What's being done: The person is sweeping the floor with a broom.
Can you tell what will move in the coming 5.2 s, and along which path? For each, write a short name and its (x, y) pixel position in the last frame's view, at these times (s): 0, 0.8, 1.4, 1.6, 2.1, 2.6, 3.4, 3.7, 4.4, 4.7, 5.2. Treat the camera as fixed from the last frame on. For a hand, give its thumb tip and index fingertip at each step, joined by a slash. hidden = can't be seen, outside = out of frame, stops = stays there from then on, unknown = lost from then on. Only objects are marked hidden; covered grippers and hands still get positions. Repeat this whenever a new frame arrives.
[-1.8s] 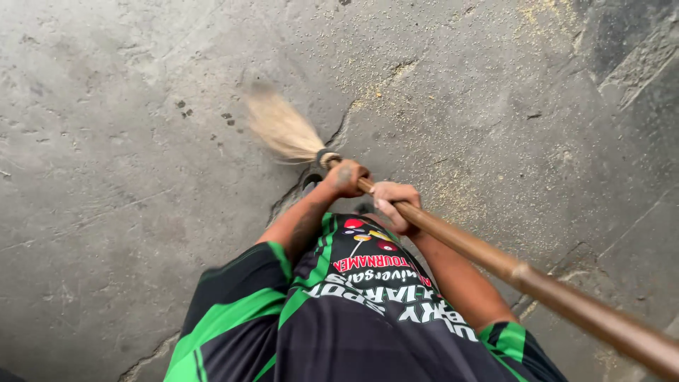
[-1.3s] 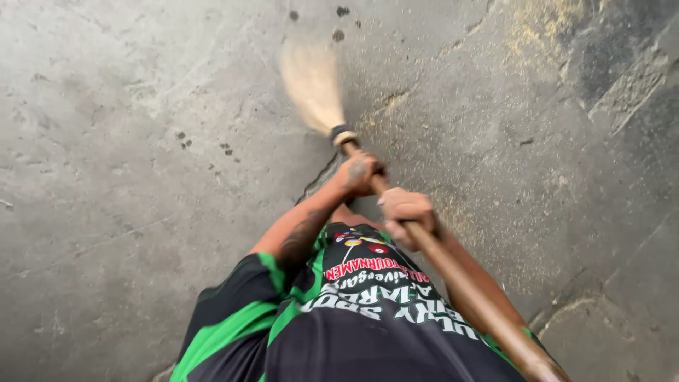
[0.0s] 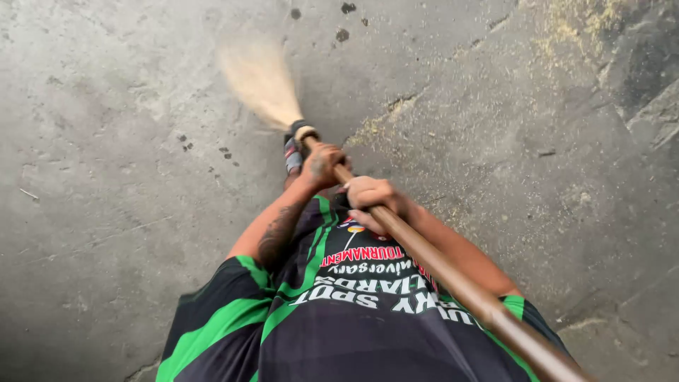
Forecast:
stick broom with bamboo handle: (343, 174) (402, 100) (317, 63) (363, 71) (359, 25) outside outside outside outside outside outside
left hand: (348, 168)/(340, 165) (401, 119)/(403, 112) (318, 81)/(321, 75) (365, 95)/(366, 90) (368, 56)/(368, 49) (398, 24)/(397, 21) outside outside outside outside outside
right hand: (353, 211)/(363, 211) (399, 108)/(402, 112) (319, 51)/(320, 57) (358, 51)/(357, 58) (352, 8)/(359, 14) outside outside outside outside outside outside

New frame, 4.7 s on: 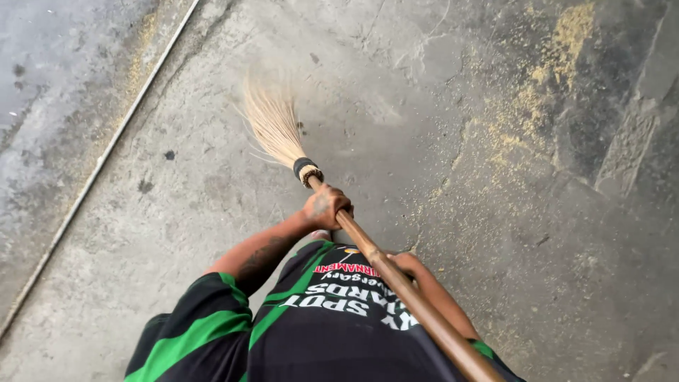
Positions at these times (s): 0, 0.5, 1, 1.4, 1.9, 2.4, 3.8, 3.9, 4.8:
stick broom with bamboo handle: (347, 223) (357, 201) (332, 181) (461, 156) (418, 115) (460, 96) (477, 142) (459, 162) (397, 148)
left hand: (348, 222)/(346, 216) (356, 198)/(350, 194) (332, 184)/(329, 180) (452, 168)/(451, 163) (406, 129)/(402, 124) (446, 123)/(444, 118) (451, 164)/(456, 163) (435, 181)/(438, 183) (377, 158)/(380, 157)
right hand: (389, 261)/(388, 266) (370, 243)/(379, 211) (352, 196)/(359, 191) (498, 155)/(492, 162) (458, 110)/(462, 114) (491, 68)/(486, 68) (513, 114)/(492, 124) (503, 129)/(480, 136) (415, 139)/(410, 138)

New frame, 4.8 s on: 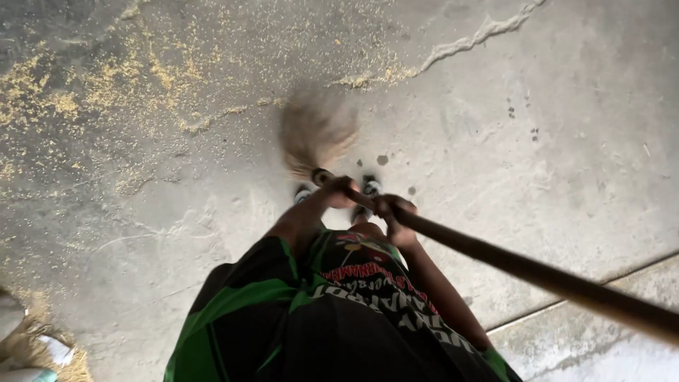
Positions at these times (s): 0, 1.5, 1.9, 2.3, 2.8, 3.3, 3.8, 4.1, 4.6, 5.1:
stick broom with bamboo handle: (362, 199) (382, 286) (368, 281) (251, 211) (312, 218) (232, 174) (322, 218) (343, 184) (334, 143) (408, 164)
left hand: (358, 199)/(355, 198) (377, 263)/(366, 261) (369, 262)/(367, 258) (256, 204)/(252, 204) (320, 209)/(317, 207) (238, 171)/(235, 172) (339, 212)/(335, 209) (348, 185)/(348, 182) (332, 142)/(322, 142) (413, 179)/(409, 175)
right hand: (387, 207)/(382, 209) (444, 359)/(435, 363) (373, 329)/(373, 336) (266, 227)/(265, 229) (328, 262)/(319, 269) (244, 173)/(240, 179) (319, 264)/(314, 272) (341, 190)/(340, 189) (393, 155)/(379, 166) (401, 155)/(404, 170)

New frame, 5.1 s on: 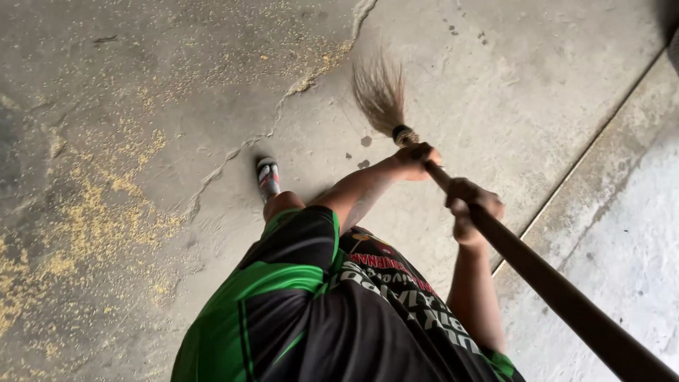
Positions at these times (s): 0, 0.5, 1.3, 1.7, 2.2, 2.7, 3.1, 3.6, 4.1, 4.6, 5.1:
stick broom with bamboo handle: (438, 175) (338, 153) (326, 145) (312, 135) (400, 126) (328, 102) (409, 81) (414, 93) (414, 71) (397, 34) outside
left hand: (435, 171)/(429, 170) (344, 148)/(326, 155) (330, 155)/(326, 154) (314, 142)/(304, 144) (398, 132)/(394, 129) (322, 114)/(316, 115) (397, 92)/(386, 95) (409, 111)/(405, 108) (402, 74)/(388, 80) (394, 60)/(389, 57) (318, 7)/(306, 18)
right hand: (458, 201)/(458, 202) (377, 151)/(387, 166) (329, 137)/(331, 146) (379, 134)/(367, 152) (422, 124)/(407, 138) (363, 74)/(356, 88) (498, 59)/(487, 86) (435, 77)/(434, 86) (494, 64)/(479, 70) outside/(411, 3) outside

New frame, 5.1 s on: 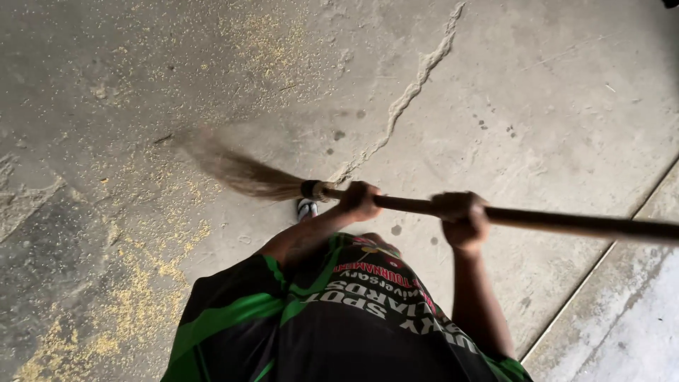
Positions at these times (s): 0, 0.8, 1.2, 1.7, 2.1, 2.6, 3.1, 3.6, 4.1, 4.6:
stick broom with bamboo handle: (396, 204) (427, 151) (443, 122) (487, 89) (360, 106) (404, 70) (407, 58) (402, 32) (438, 5) (299, 16)
left hand: (387, 201)/(375, 206) (410, 162)/(406, 163) (420, 128)/(408, 133) (466, 107)/(460, 106) (354, 123)/(352, 123) (398, 89)/(386, 88) (393, 85)/(389, 85) (377, 59)/(368, 62) (420, 40)/(415, 39) (301, 45)/(296, 48)
right hand: (472, 209)/(460, 220) (460, 138)/(450, 143) (525, 99)/(510, 113) (532, 78)/(520, 97) (391, 75)/(384, 89) (483, 48)/(477, 71) (433, 21)/(424, 27) outside/(466, 2) outside outside

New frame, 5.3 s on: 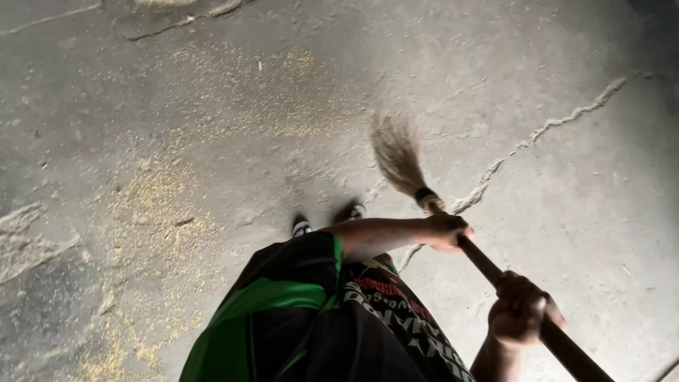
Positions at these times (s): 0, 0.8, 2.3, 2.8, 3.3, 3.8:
stick broom with bamboo handle: (474, 255) (400, 188) (361, 121) (414, 95) (348, 95) (409, 45)
left hand: (462, 243)/(452, 240) (378, 195)/(370, 192) (354, 142)/(340, 141) (406, 96)/(406, 103) (338, 114)/(330, 118) (399, 66)/(389, 68)
right hand: (537, 303)/(515, 304) (472, 169)/(455, 182) (434, 85)/(422, 108) (435, 73)/(427, 83) (388, 55)/(386, 70) (462, 7)/(454, 32)

